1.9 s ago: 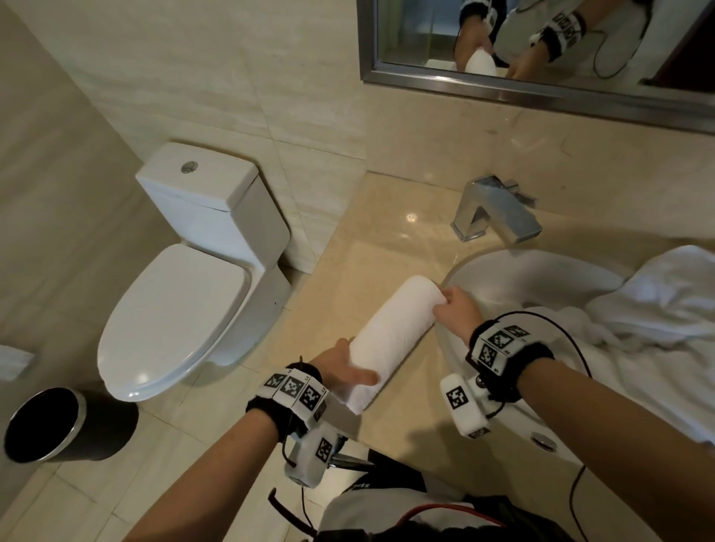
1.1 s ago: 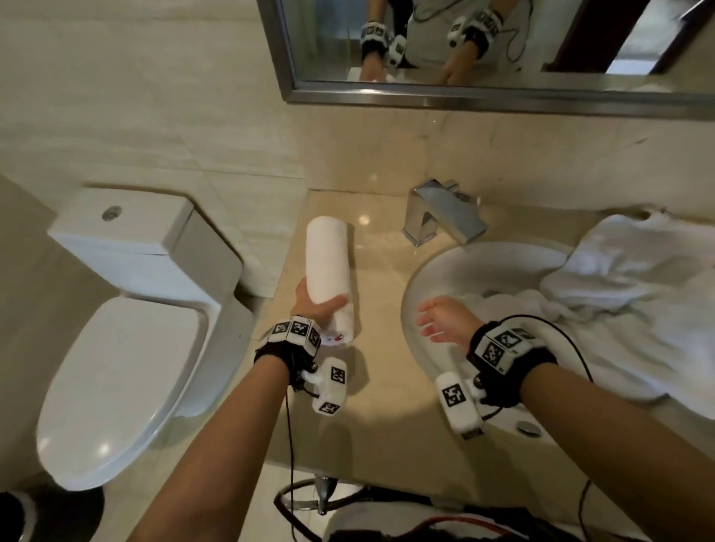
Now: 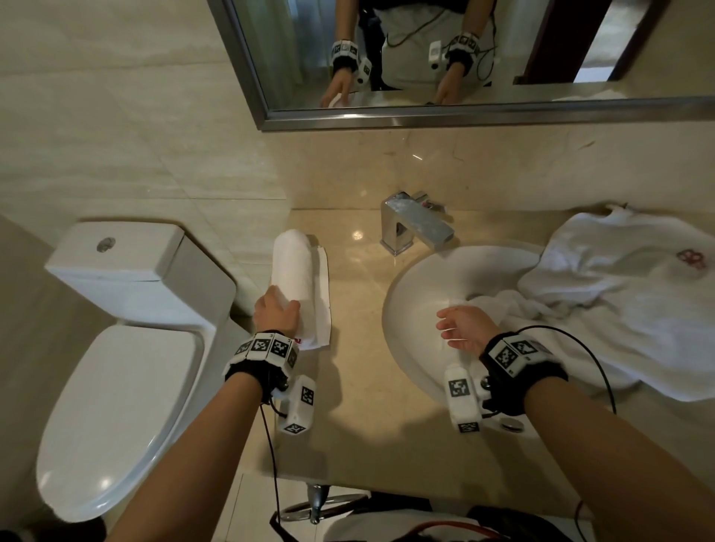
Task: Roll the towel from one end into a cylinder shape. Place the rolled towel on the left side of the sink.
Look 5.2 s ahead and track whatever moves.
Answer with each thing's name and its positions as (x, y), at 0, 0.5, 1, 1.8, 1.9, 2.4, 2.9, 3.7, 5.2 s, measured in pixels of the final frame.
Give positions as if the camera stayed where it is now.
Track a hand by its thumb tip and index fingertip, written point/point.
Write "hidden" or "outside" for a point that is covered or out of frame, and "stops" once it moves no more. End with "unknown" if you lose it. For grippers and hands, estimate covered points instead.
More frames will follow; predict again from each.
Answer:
rolled white towel: (297, 286) (314, 286) (347, 299) (339, 297) (339, 297) (342, 293) (341, 305) stops
long white towel: (536, 326) (536, 326) (536, 326) (536, 326) (536, 326) (536, 326) (538, 351) (610, 344) (654, 245)
left hand: (292, 301)/(274, 287) (302, 308)/(300, 284) (343, 323)/(330, 327) (322, 306)/(315, 295) (323, 301)/(311, 288) (339, 285)/(335, 272) (482, 292)/(484, 288) (655, 343)/(629, 312) (415, 170)/(410, 162)
right hand: (442, 316)/(438, 317) (433, 317)/(427, 319) (406, 317)/(396, 307) (359, 319)/(350, 290) (361, 319)/(353, 290) (402, 314)/(390, 309) (591, 333)/(587, 320) (711, 316)/(679, 302) outside

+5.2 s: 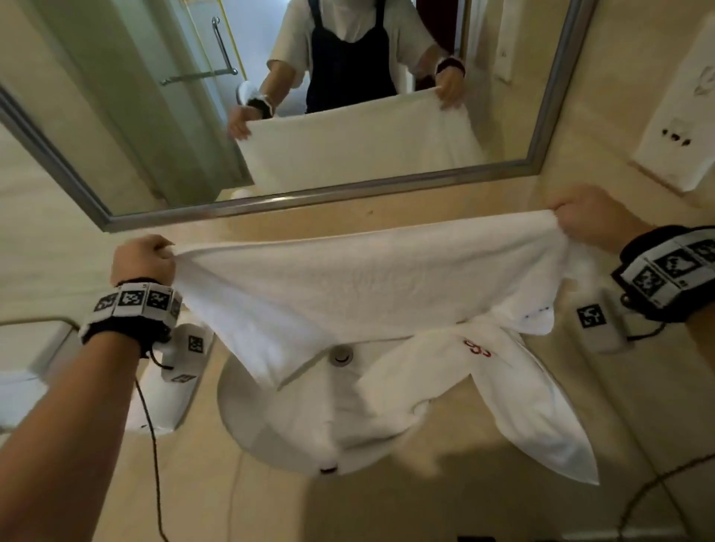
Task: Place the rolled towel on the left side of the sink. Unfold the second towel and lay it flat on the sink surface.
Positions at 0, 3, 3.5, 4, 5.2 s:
long white towel: (369, 285) outside (332, 458) (326, 446) (317, 440)
crumpled white towel with red logo: (492, 386) (492, 386) (492, 386) (492, 386) (501, 306)
right hand: (547, 215)/(541, 226) (549, 508)/(540, 502) (478, 344)/(473, 350) (488, 367)/(500, 341) (529, 277)/(524, 281)

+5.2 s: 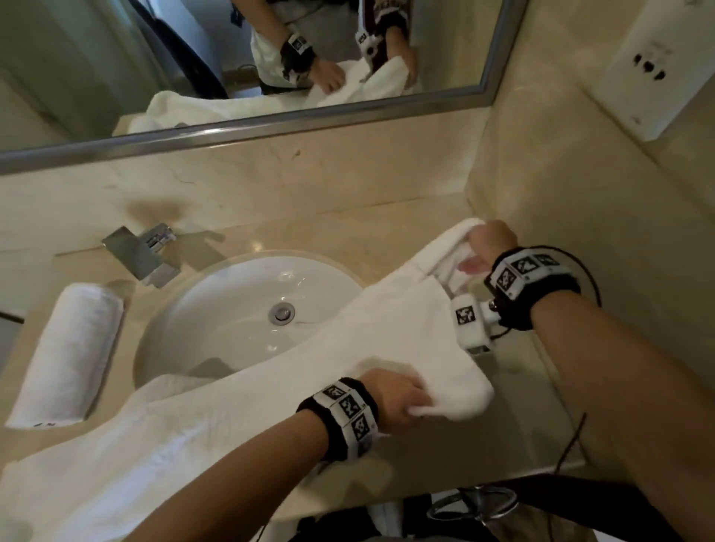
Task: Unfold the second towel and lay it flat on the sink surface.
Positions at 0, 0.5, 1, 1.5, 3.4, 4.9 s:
long white towel: (246, 419) (250, 422) (217, 437) (231, 436) (278, 444) (317, 432)
crumpled white towel with red logo: (441, 263) (393, 249) (392, 260) stops
left hand: (419, 413)/(428, 406) (434, 441)/(427, 423) (384, 337)/(390, 328) (403, 316)/(397, 314) (457, 405)/(452, 357) (157, 426)/(159, 416)
right hand: (471, 233)/(466, 235) (461, 204)/(469, 183) (446, 342)/(449, 331) (440, 331)/(455, 339) (511, 369)/(513, 363) (323, 340)/(324, 328)

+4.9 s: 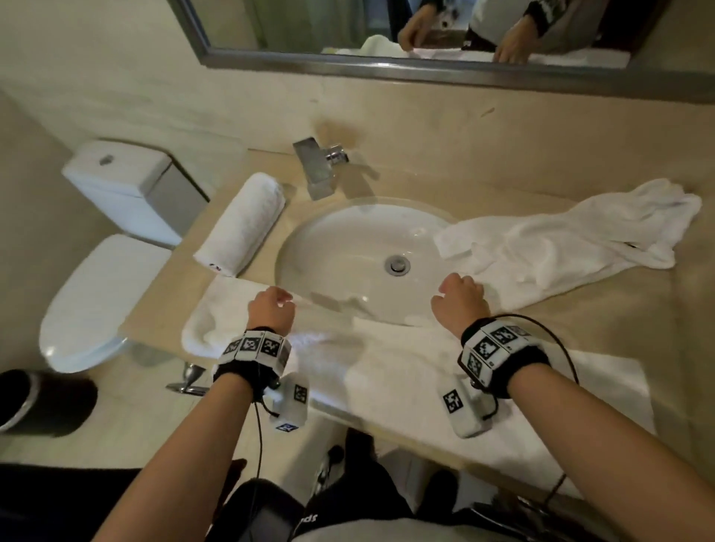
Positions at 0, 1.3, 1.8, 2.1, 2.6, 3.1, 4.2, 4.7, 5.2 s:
long white towel: (402, 374) (336, 369) (356, 387) (358, 398) (353, 383) (353, 384) (331, 362) (337, 360) (373, 372)
left hand: (284, 304)/(286, 298) (169, 337)/(174, 334) (201, 366)/(205, 367) unknown
right hand: (441, 297)/(444, 289) (272, 296)/(270, 295) (278, 335)/(272, 342) (287, 336)/(284, 336) (299, 324)/(282, 328) (261, 323)/(256, 315) (251, 270)/(263, 272) (276, 258)/(277, 252) (392, 334)/(397, 329)

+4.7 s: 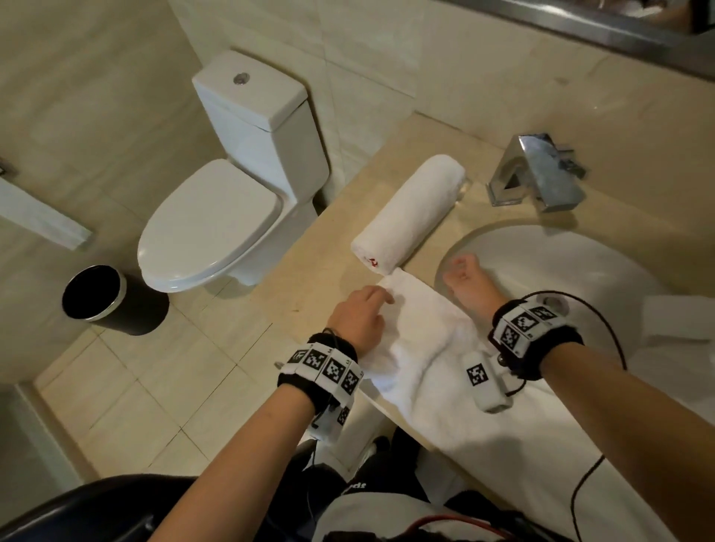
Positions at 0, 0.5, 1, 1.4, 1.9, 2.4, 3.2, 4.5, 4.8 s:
long white towel: (514, 436) (536, 450) (565, 463) (570, 433) (581, 453) (587, 460) (607, 500) (587, 481) (582, 474)
left hand: (374, 313)/(391, 297) (435, 321)/(431, 289) (430, 303)/(427, 296) (430, 287)/(424, 279) (388, 319)/(369, 299) (389, 381)/(358, 348) (344, 355)/(346, 366) (474, 317)/(469, 318) (469, 313)/(462, 311)
right hand: (448, 274)/(450, 266) (576, 419)/(571, 406) (638, 445)/(638, 444) (688, 428)/(706, 418) outside outside outside outside outside

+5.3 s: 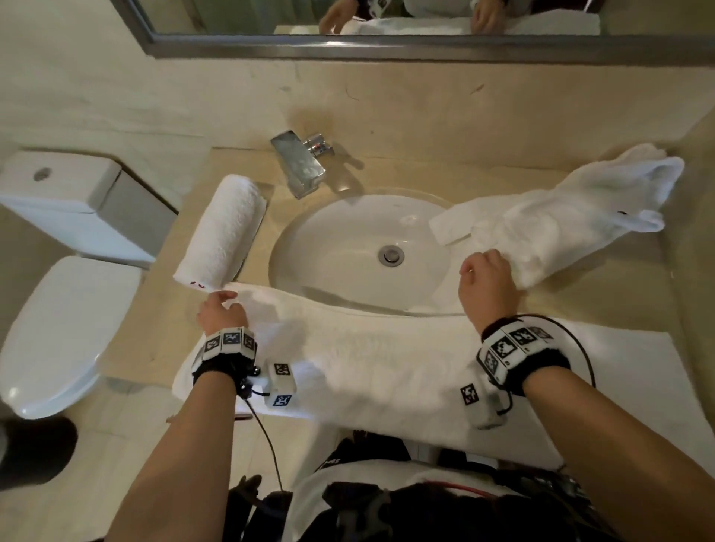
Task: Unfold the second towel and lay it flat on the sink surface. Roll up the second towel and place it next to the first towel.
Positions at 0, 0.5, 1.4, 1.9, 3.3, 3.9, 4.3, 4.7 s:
rolled white towel: (221, 232) (221, 232) (221, 232) (221, 232) (226, 219) (224, 207) (222, 207) (215, 208)
long white towel: (419, 374) (387, 392) (315, 374) (319, 368) (317, 361) (319, 360) (318, 366) (319, 367)
left hand: (229, 309)/(232, 299) (187, 367)/(191, 365) (181, 363)/(171, 376) (179, 373)/(173, 381) (186, 384)/(177, 381) (185, 382)/(179, 379) stops
right hand: (473, 272)/(464, 273) (299, 271)/(298, 276) (227, 276)/(231, 276) (238, 288)/(227, 287) (219, 253)/(186, 239) (225, 226)/(185, 216) (227, 229)/(183, 216) (212, 244)/(177, 228)

